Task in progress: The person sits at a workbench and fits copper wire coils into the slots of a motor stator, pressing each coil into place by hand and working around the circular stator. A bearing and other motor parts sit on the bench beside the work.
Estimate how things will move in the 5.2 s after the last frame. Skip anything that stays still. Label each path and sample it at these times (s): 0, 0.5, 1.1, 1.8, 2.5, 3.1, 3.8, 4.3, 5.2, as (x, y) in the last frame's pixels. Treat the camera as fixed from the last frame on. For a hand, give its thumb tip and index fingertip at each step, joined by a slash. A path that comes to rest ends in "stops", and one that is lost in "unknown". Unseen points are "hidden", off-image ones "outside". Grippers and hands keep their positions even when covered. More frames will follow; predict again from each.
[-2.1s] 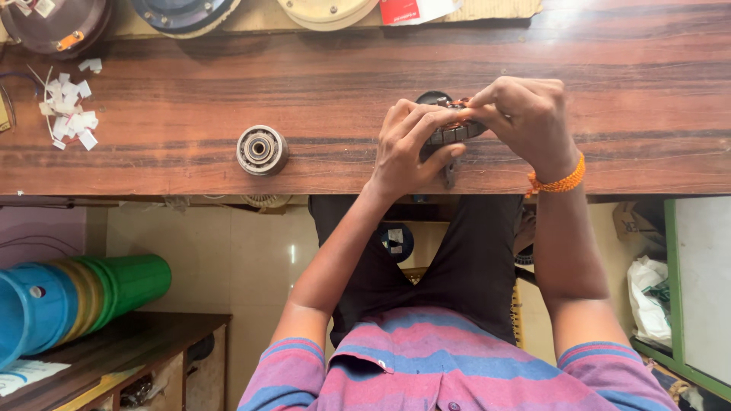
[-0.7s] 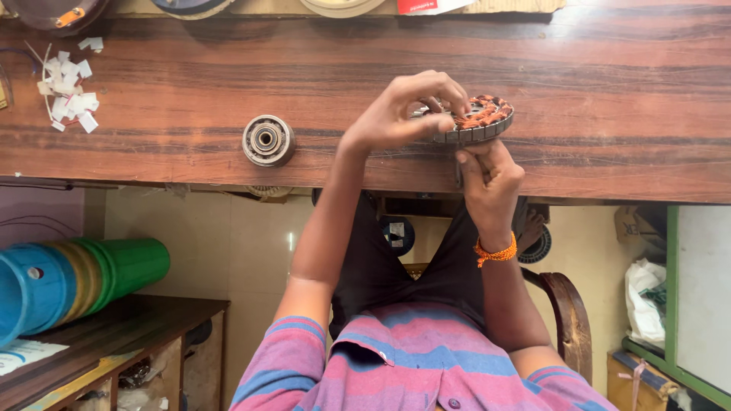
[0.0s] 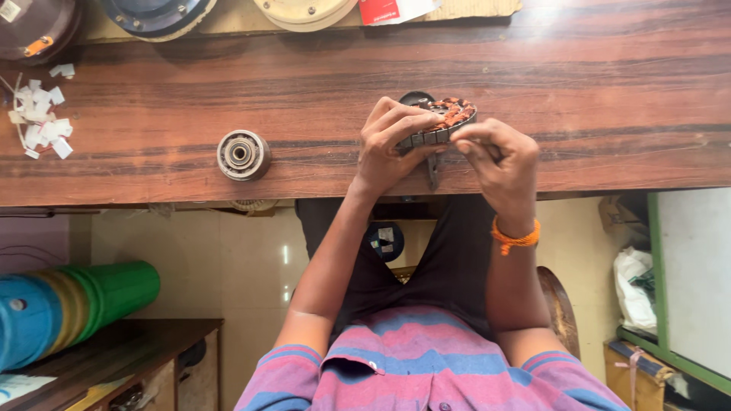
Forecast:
left hand: (444, 147)/(437, 117) (447, 143)/(440, 110) (455, 115)/(442, 102) (427, 122)/(430, 115) (444, 140)/(439, 116) (439, 150)/(439, 118) (455, 106)/(456, 98) (423, 123)/(432, 114) (452, 147)/(448, 120)
right hand: (457, 140)/(457, 136) (456, 113)/(457, 111) (450, 84)/(466, 81) (436, 146)/(445, 149) (469, 136)/(472, 138) (449, 118)/(456, 116) (449, 88)/(473, 92) (421, 153)/(427, 162) (478, 145)/(477, 144)

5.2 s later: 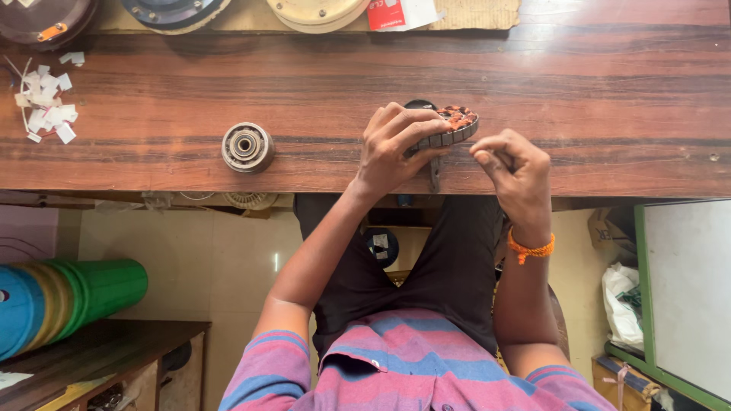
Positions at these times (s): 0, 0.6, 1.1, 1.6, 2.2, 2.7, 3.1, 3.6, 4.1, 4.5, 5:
left hand: (450, 151)/(447, 125) (445, 153)/(445, 126) (460, 112)/(467, 100) (422, 123)/(432, 119) (429, 126)/(438, 122) (449, 164)/(431, 129) (445, 152)/(431, 129) (443, 147)/(434, 125) (449, 149)/(456, 123) (451, 149)/(451, 120) (465, 115)/(446, 112)
right hand: (475, 151)/(474, 151) (449, 108)/(452, 105) (447, 98)/(466, 98) (431, 158)/(437, 167) (435, 174)/(439, 183) (446, 182)/(447, 187) (463, 178)/(462, 176) (471, 178)/(469, 178) (499, 165)/(493, 165) (482, 110)/(480, 111) (462, 86)/(467, 85)

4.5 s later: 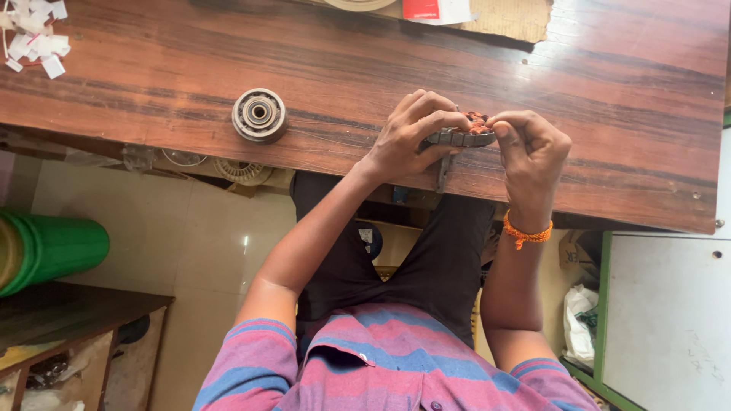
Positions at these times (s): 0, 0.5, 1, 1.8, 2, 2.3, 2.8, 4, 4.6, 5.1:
left hand: (457, 152)/(465, 122) (479, 120)/(460, 115) (455, 128)/(459, 123) (462, 144)/(461, 129) (477, 171)/(474, 129) (472, 161)/(472, 131) (467, 157)/(467, 132) (460, 127)/(462, 120) (453, 135)/(460, 131) (454, 138)/(460, 134)
right hand: (496, 118)/(493, 118) (478, 92)/(483, 91) (461, 155)/(469, 161) (474, 159)/(475, 167) (481, 157)/(482, 160) (492, 162)/(493, 168) (482, 130)/(492, 131) (491, 134)/(492, 140) (456, 166)/(455, 168) (440, 168)/(439, 165)

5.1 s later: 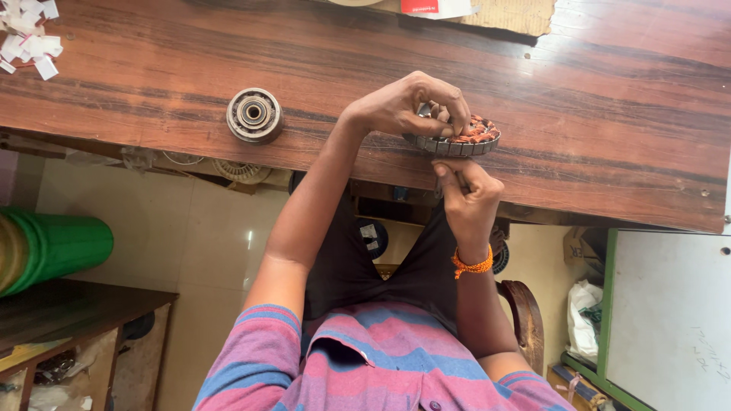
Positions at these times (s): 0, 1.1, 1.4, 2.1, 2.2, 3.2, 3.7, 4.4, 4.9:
left hand: (454, 135)/(461, 131) (447, 162)/(455, 133) (448, 161)/(454, 133) (456, 124)/(460, 119) (454, 129)/(456, 120) (446, 153)/(452, 132) (453, 157)/(465, 130) (463, 163)/(467, 123) (449, 127)/(456, 121)
right hand: (440, 165)/(439, 163) (475, 159)/(477, 158) (476, 113)/(476, 112) (462, 122)/(476, 127) (452, 145)/(466, 153) (463, 161)/(465, 165) (474, 175)/(473, 172) (473, 113)/(476, 113) (471, 140)/(474, 145)

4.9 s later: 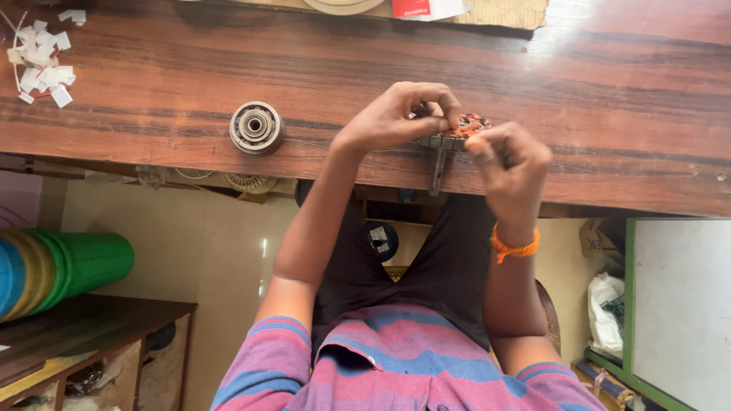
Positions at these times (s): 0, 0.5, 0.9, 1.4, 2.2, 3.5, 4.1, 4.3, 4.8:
left hand: (450, 126)/(457, 120) (438, 120)/(454, 120) (460, 169)/(469, 126) (452, 156)/(461, 122) (471, 119)/(475, 101) (468, 158)/(466, 124) (469, 151)/(463, 123) (473, 149)/(464, 122) (454, 123)/(455, 115)
right hand: (472, 138)/(476, 143) (437, 159)/(440, 166) (465, 155)/(467, 158) (479, 137)/(480, 136) (473, 96)/(491, 99) (480, 168)/(478, 170) (473, 116)/(477, 113) (481, 103)/(485, 99) (476, 137)/(481, 143)

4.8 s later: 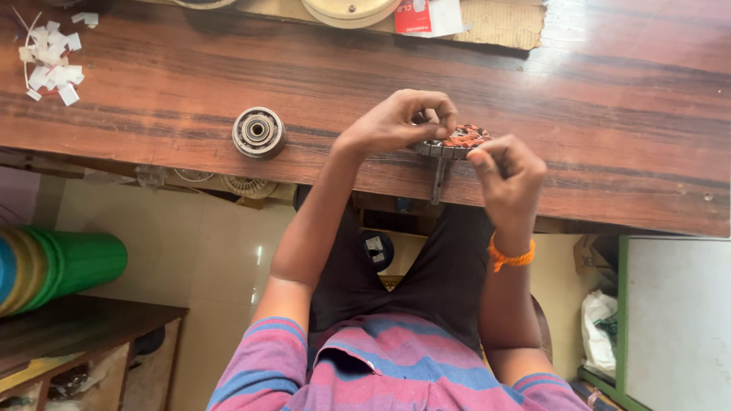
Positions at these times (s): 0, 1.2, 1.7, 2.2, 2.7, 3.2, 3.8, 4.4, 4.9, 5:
motor stator with copper coils: (451, 140) (461, 147) (459, 145) (464, 143) (465, 137) (464, 141) (451, 148) (437, 147) (440, 146) (442, 144)
left hand: (451, 136)/(453, 129) (467, 173)/(475, 141) (473, 163)/(473, 139) (473, 157)/(470, 138) (457, 132)/(465, 128) (454, 149)/(467, 138) (451, 172)/(453, 144) (445, 170)/(444, 143) (443, 162)/(443, 135) (445, 162)/(443, 133)
right hand: (472, 150)/(478, 156) (496, 171)/(496, 179) (487, 151)/(491, 151) (482, 116)/(501, 122) (481, 156)/(489, 162) (473, 166)/(476, 173) (469, 190)/(470, 184) (457, 152)/(464, 148) (454, 127)/(458, 122) (450, 122)/(453, 118)

